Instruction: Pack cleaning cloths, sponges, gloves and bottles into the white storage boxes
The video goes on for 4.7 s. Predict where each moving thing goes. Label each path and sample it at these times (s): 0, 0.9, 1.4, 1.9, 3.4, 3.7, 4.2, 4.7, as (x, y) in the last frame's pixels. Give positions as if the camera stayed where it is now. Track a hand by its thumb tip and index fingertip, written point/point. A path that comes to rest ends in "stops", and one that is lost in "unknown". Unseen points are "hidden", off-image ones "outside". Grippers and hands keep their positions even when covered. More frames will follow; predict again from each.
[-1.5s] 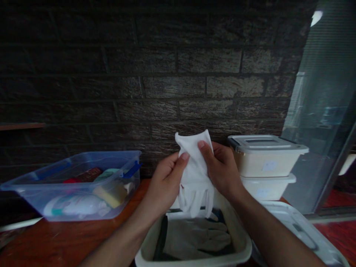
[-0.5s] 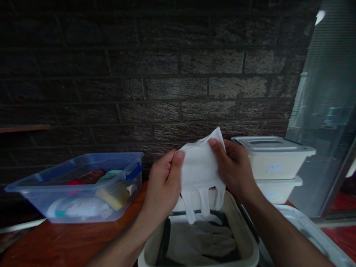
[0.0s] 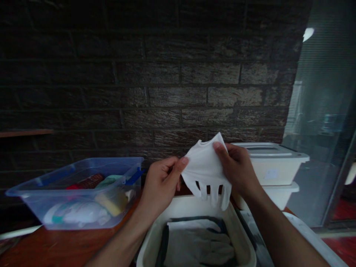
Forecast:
white fabric glove: (206, 168) (171, 167) (174, 174) (158, 163) (157, 169) (165, 172) (149, 162) (166, 168)
left hand: (189, 161)/(183, 180) (158, 145)/(160, 152) (161, 147)/(163, 158) (138, 138)/(140, 146) (139, 138)/(141, 148) (149, 142)/(153, 153) (129, 135)/(132, 145) (150, 142)/(154, 152)
right hand: (214, 145)/(209, 156) (206, 164)/(209, 173) (193, 184)/(191, 177) (197, 177)/(202, 189) (192, 194)/(196, 208) (186, 220)/(181, 215) (196, 199)/(202, 207) (187, 217)/(193, 198)

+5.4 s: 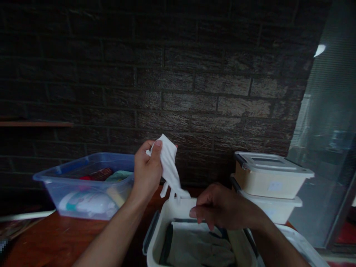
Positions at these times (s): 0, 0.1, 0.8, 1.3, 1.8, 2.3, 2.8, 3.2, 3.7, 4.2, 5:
white fabric glove: (170, 166) (178, 170) (215, 185) (208, 189) (202, 186) (207, 190) (199, 179) (203, 177) (202, 169) (212, 168) (185, 162)
left hand: (163, 142)/(164, 150) (173, 147)/(173, 150) (201, 172)/(203, 160) (197, 164)/(197, 176) (192, 161)/(191, 173) (211, 173)/(212, 173) (200, 166)/(199, 167) (206, 169)/(208, 168) (206, 173)/(203, 175) (198, 164)/(206, 167) (173, 149)/(177, 147)
right hand: (192, 217)/(203, 225) (196, 206)/(204, 207) (211, 168)/(204, 168) (213, 162)/(214, 177) (211, 162)/(211, 176) (215, 157)/(211, 174) (203, 167)/(198, 177) (210, 159)/(207, 176) (205, 175)/(202, 179) (217, 160)/(214, 168) (210, 175)/(204, 175)

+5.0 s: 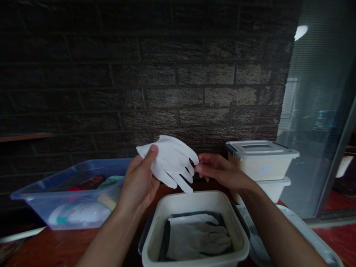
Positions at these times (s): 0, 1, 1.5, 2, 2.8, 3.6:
white fabric glove: (172, 159) (178, 162) (177, 163) (187, 168) (194, 172) (197, 187)
left hand: (157, 147)/(162, 145) (166, 149)/(171, 148) (165, 150)/(169, 146) (178, 155)/(180, 153) (182, 160)/(180, 167) (171, 178)/(172, 172)
right hand: (197, 169)/(193, 170) (180, 193)/(182, 191) (195, 192)/(187, 181) (200, 166)/(197, 171) (207, 164)/(206, 170) (204, 175)/(209, 180)

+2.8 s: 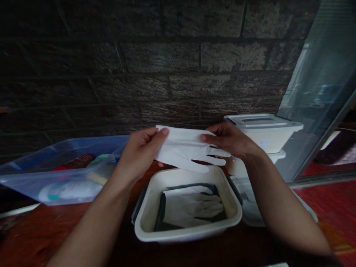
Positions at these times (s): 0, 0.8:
white fabric glove: (186, 148) (190, 163)
left hand: (171, 134)/(169, 142) (162, 155)/(163, 149)
right hand: (201, 139)/(200, 146) (198, 151)/(203, 156)

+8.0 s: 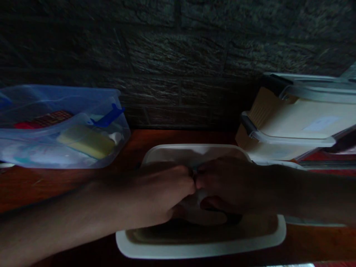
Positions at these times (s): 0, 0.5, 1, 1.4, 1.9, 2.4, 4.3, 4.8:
white fabric glove: (196, 205) (192, 201) (194, 195) stops
white storage box with grey latches: (200, 206) (200, 206) (200, 206) (200, 206) (198, 204) (193, 202) outside outside
white box lid with grey handle: (298, 194) (298, 194) (298, 194) (298, 194) (298, 194) (298, 194) outside (258, 196)
right hand: (205, 198)/(204, 196) (214, 194)/(214, 185) (228, 174)/(226, 174) (240, 125)/(237, 134) (230, 149)/(222, 142) (230, 150)/(222, 143) unknown

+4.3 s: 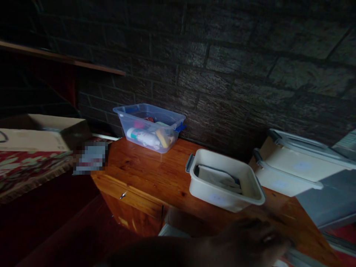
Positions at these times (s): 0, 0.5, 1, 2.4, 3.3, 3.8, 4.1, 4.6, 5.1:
white box lid with grey handle: (289, 260) (258, 190) (232, 148) (221, 169) stops
left hand: outside/(298, 248) (224, 167)/(227, 161) (211, 133)/(206, 127) (201, 163)/(191, 164) (199, 160)/(193, 164) (200, 162)/(192, 170) (199, 161)/(194, 161) (199, 161)/(196, 160) (200, 157)/(197, 158)

